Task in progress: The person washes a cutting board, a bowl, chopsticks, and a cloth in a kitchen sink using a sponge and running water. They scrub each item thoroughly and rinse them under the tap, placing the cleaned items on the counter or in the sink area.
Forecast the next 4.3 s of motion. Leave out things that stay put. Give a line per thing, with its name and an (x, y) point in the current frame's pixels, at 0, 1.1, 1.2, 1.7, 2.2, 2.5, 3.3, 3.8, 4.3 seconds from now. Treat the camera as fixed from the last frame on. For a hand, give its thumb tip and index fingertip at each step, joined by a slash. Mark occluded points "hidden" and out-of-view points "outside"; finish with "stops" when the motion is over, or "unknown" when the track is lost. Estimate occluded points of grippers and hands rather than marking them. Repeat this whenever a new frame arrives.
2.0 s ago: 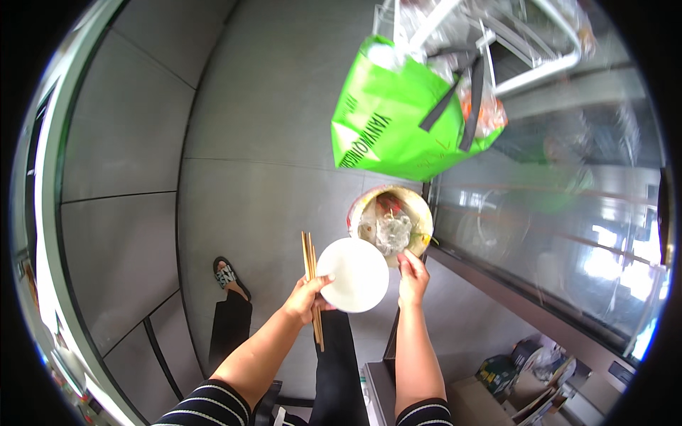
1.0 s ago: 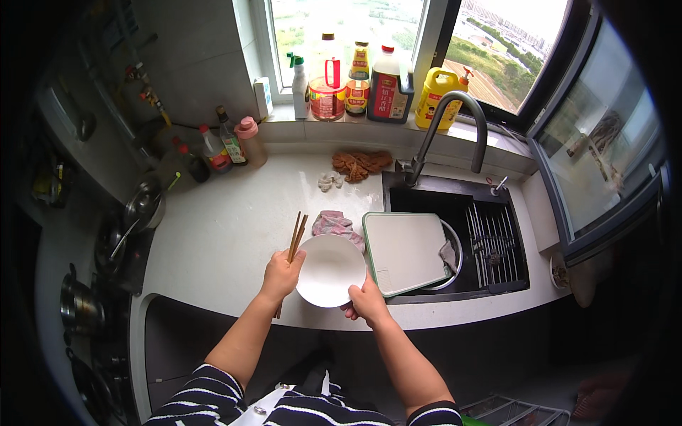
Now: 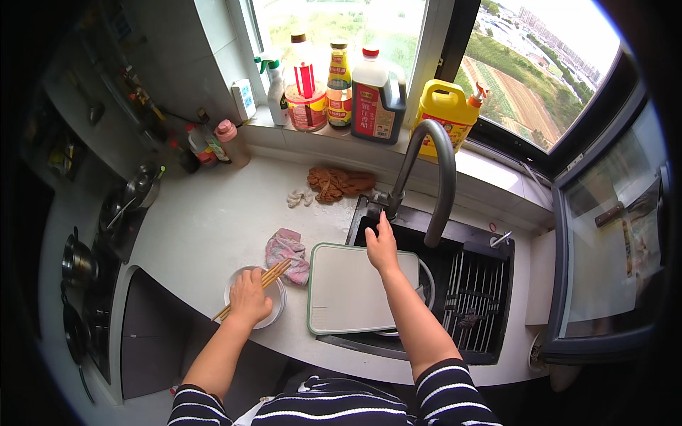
green-rimmed cutting board: (360, 290) (360, 290) (360, 290) (351, 294) (366, 290) (384, 282) (400, 269) (395, 275) (438, 279)
gray scouring sponge: hidden (416, 302) (411, 297) (347, 293) (398, 257) (373, 242) (373, 293) (472, 292) (508, 310)
left hand: (266, 298)/(259, 272) (390, 267)/(384, 257) (359, 286)/(346, 263) (312, 296)/(306, 291) (341, 291)/(342, 296) (358, 275)/(360, 284) (356, 262)/(365, 269) (346, 273)/(349, 269) (375, 234)/(368, 257)
right hand: (368, 229)/(383, 212) (420, 282)/(423, 278) (410, 304)/(420, 295) (346, 305)/(345, 290) (390, 271)/(398, 256) (356, 268)/(361, 240) (355, 309)/(361, 286) (452, 290)/(457, 282) (490, 304)/(496, 296)

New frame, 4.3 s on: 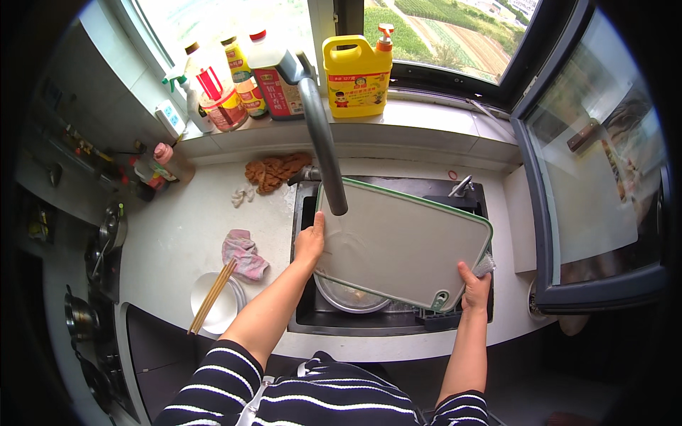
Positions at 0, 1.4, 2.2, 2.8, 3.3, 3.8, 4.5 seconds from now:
green-rimmed cutting board: (401, 245) (405, 251) (398, 253) (399, 254) (402, 272) (353, 276) (344, 279)
gray scouring sponge: (483, 266) (486, 266) (485, 273) (484, 274) (503, 280) (431, 275) (338, 241)
left hand: (317, 214)/(322, 238) (330, 228)/(334, 241) (316, 208)/(323, 223) (304, 218)/(327, 230) (319, 245)/(346, 249) (283, 283)/(305, 267) (298, 308)/(314, 283)
right hand: (460, 263)/(468, 251) (468, 262)/(473, 255) (461, 270)/(470, 255) (458, 273)/(470, 259) (496, 273)/(494, 280) (440, 282)/(430, 265) (324, 260)/(329, 233)

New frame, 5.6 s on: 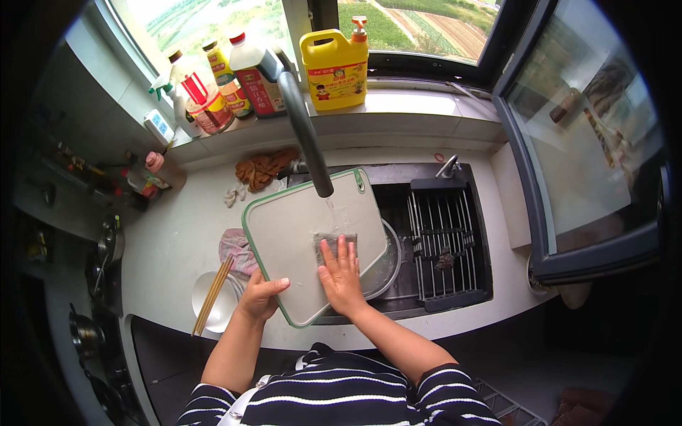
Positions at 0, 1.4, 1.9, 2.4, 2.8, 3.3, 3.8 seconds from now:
green-rimmed cutting board: (315, 243) (382, 244) (377, 254) (353, 235) (336, 233) (433, 220) (431, 226)
gray scouring sponge: (335, 247) hidden hidden hidden (432, 250) stops
left hand: (286, 281)/(292, 255) (309, 232)/(314, 243) (303, 217)/(338, 223) (292, 244)/(301, 239) (281, 237)/(287, 231) (298, 180)/(278, 171) (298, 183)/(288, 169)
right hand: (319, 270)/(323, 243) (453, 226)/(449, 222) (434, 268)/(434, 262) (443, 259)/(453, 243) (409, 253)/(403, 250) (485, 220)/(486, 228) (482, 220)/(498, 240)

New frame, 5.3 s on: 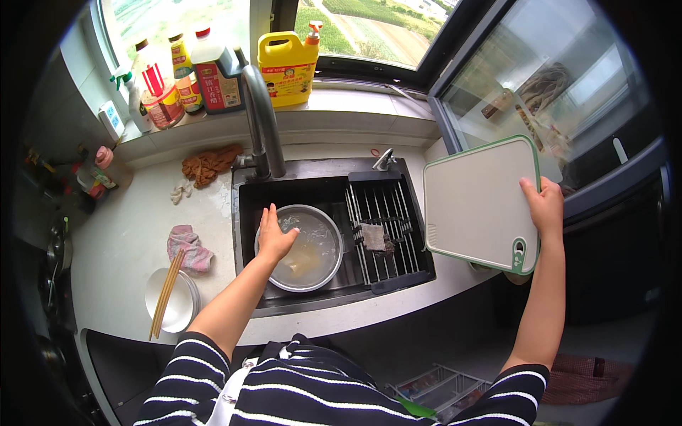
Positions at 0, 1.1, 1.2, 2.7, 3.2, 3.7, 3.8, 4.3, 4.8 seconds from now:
green-rimmed cutting board: (482, 204) (456, 196) (458, 204) (477, 291) (499, 264) (506, 230) (506, 228) (498, 216) (485, 191)
left hand: (295, 232)/(270, 205) (305, 251)/(286, 226) (314, 254)/(297, 227) (421, 279)/(408, 269) (466, 298)/(484, 272) (488, 271)/(491, 241) (492, 269)/(491, 236) (487, 274)/(475, 233) (484, 236)/(481, 211)
right hand: (524, 179)/(529, 191) (489, 180)/(497, 191) (493, 192)/(500, 204) (514, 304)/(511, 304) (529, 262)/(527, 265) (534, 247)/(532, 229) (533, 240)/(529, 229) (533, 224)/(530, 216) (525, 194)/(527, 194)

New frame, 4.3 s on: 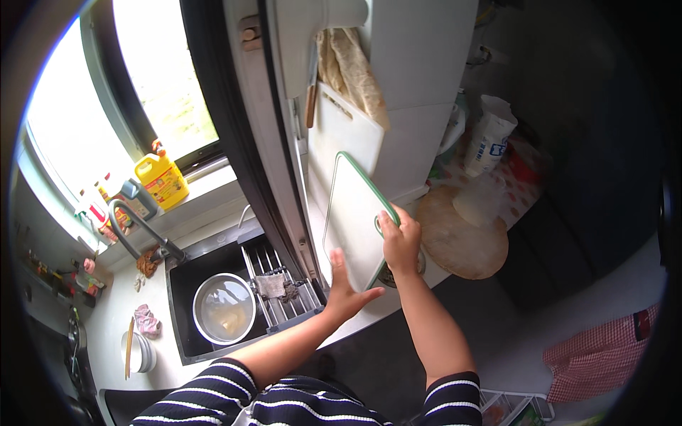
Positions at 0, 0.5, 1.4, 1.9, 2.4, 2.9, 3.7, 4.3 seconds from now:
green-rimmed cutting board: (358, 222) (343, 201) (358, 207) (331, 207) stops
round metal basin: (225, 309) (225, 309) (225, 309) (225, 309) (225, 309) (239, 315) (231, 310) (226, 309)
yellowish dishcloth: (229, 319) (229, 319) (229, 319) (229, 319) (229, 319) (232, 325) (210, 310) (229, 331)
gray-framed window sash: (261, 133) (261, 133) (261, 133) (299, 96) (311, 136) stops
left hand: (379, 292)/(335, 252) (368, 249)/(353, 223) (367, 290)/(359, 258) (286, 324)/(286, 315) (218, 337)/(214, 329) (225, 343)/(221, 341) (217, 337)/(213, 339) (156, 347)/(154, 338)
right hand: (384, 212)/(383, 203) (368, 181)/(374, 178) (375, 216)/(393, 210) (268, 225)/(253, 202) (254, 259)/(244, 244) (231, 341)/(232, 340) (208, 322)/(210, 314) (238, 333)/(238, 328)

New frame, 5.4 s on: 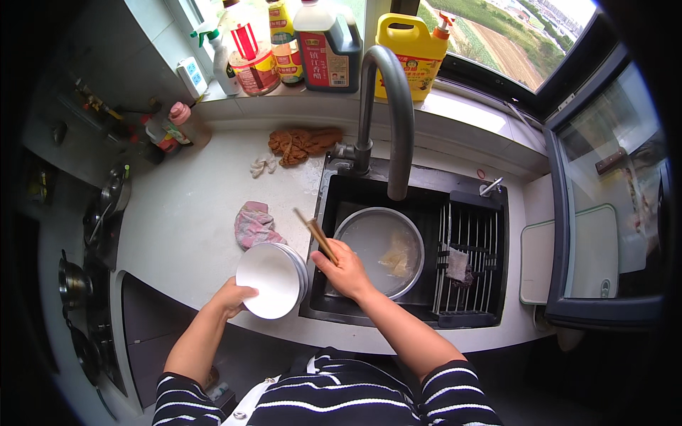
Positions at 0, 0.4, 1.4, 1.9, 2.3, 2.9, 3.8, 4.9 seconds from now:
white bowl: (267, 280) (365, 258) (375, 243) (444, 87) (452, 66) (455, 83) (385, 270) (382, 272)
white bowl: (282, 278) (368, 262) (386, 262) (399, 262) stops
bunch of wooden chopsticks: (321, 240) (403, 248) (421, 258) stops
gray scouring sponge: (457, 264) (457, 264) (457, 264) (457, 264) (457, 264) (457, 264) (452, 256) (375, 267)
left hand: (257, 291)/(262, 278) (348, 268)/(349, 263) (361, 253)/(353, 235) (444, 98)/(429, 91) (448, 63)/(434, 67) (452, 89)/(437, 82) (369, 282)/(368, 259) (362, 249)/(367, 256)
right hand: (311, 258)/(316, 235) (389, 246)/(386, 245) (405, 236)/(396, 243) (480, 59)/(477, 61) (445, 15)/(447, 23) (479, 24)/(469, 19) (447, 268)/(444, 262) (375, 255)/(376, 253)

